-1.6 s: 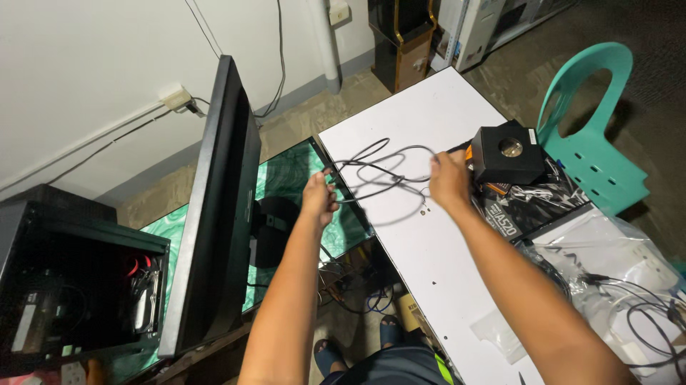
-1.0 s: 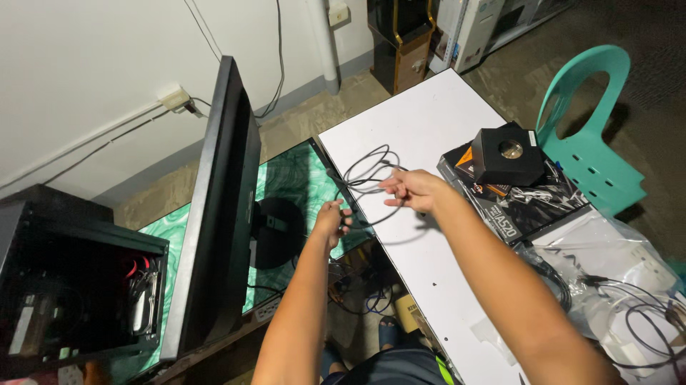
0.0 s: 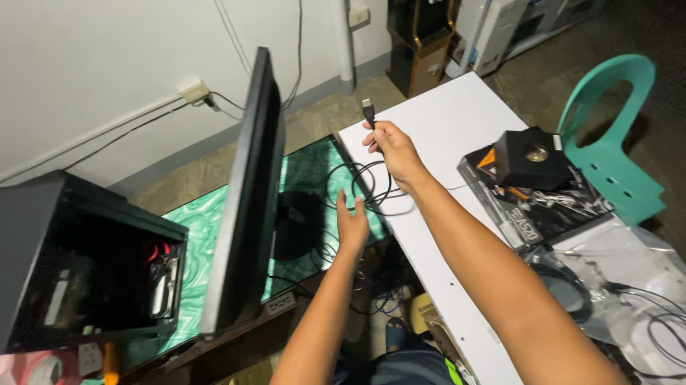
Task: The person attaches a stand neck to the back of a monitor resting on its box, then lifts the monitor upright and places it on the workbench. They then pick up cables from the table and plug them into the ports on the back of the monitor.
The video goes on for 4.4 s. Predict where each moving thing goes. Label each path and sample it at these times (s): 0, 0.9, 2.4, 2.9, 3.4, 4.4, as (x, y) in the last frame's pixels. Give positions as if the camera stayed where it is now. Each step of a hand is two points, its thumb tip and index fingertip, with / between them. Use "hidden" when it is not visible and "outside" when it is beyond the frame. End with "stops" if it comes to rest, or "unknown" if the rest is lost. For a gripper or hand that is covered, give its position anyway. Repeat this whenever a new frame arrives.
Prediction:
left hand: (359, 195)/(338, 185) (321, 227)/(316, 212) (299, 177)/(274, 156) (300, 173)/(276, 153) (294, 176)/(274, 161) (289, 191)/(269, 182)
right hand: (375, 131)/(364, 127) (317, 171)/(313, 163) (308, 174)/(307, 174) (309, 174)/(306, 174) (306, 172)/(300, 169) (303, 171)/(296, 168)

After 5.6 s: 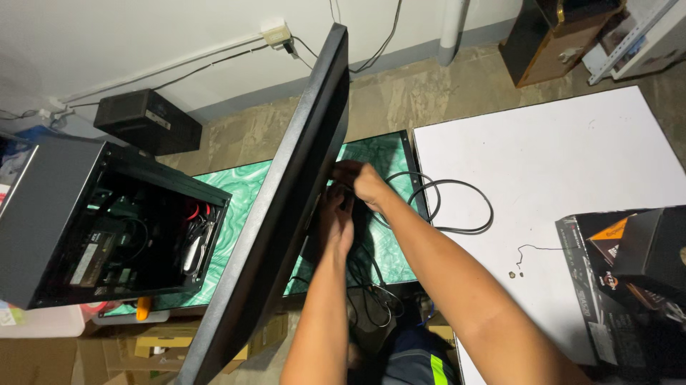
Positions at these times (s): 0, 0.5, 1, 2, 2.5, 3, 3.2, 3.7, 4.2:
left hand: (341, 194)/(327, 175) (348, 199)/(335, 181) (349, 199)/(338, 182) (345, 202)/(341, 183) (340, 212)/(336, 195) (337, 232)/(339, 208) (321, 215)/(322, 182) (315, 215)/(311, 180) (313, 216)/(312, 182)
right hand: (336, 173)/(331, 167) (335, 171)/(333, 167) (334, 180)/(334, 169) (333, 178)/(334, 164) (330, 179)/(328, 166) (332, 176)/(327, 164) (324, 179)/(326, 167) stops

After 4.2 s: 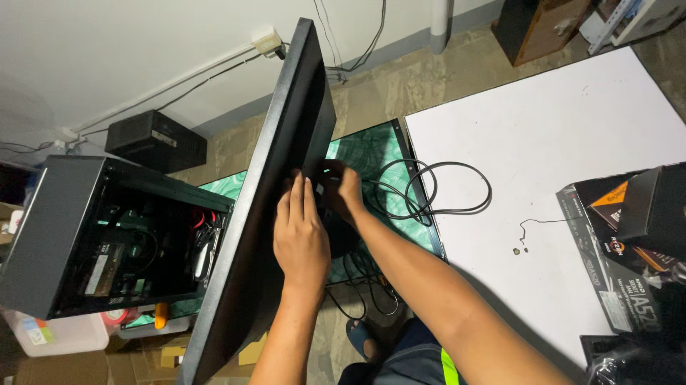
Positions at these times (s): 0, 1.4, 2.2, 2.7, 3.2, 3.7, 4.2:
right hand: (321, 176)/(321, 163) (344, 176)/(340, 165) (328, 173)/(320, 163) (326, 177)/(323, 163) (317, 177)/(317, 162) (320, 172)/(320, 160) (323, 174)/(324, 164)

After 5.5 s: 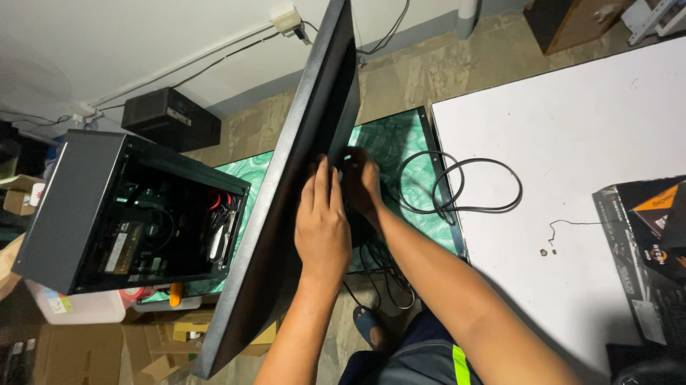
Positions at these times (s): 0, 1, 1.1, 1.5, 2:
right hand: (337, 164)/(339, 155) (376, 164)/(376, 161) (370, 169)/(372, 160) (362, 174)/(357, 166) (351, 164)/(345, 150)

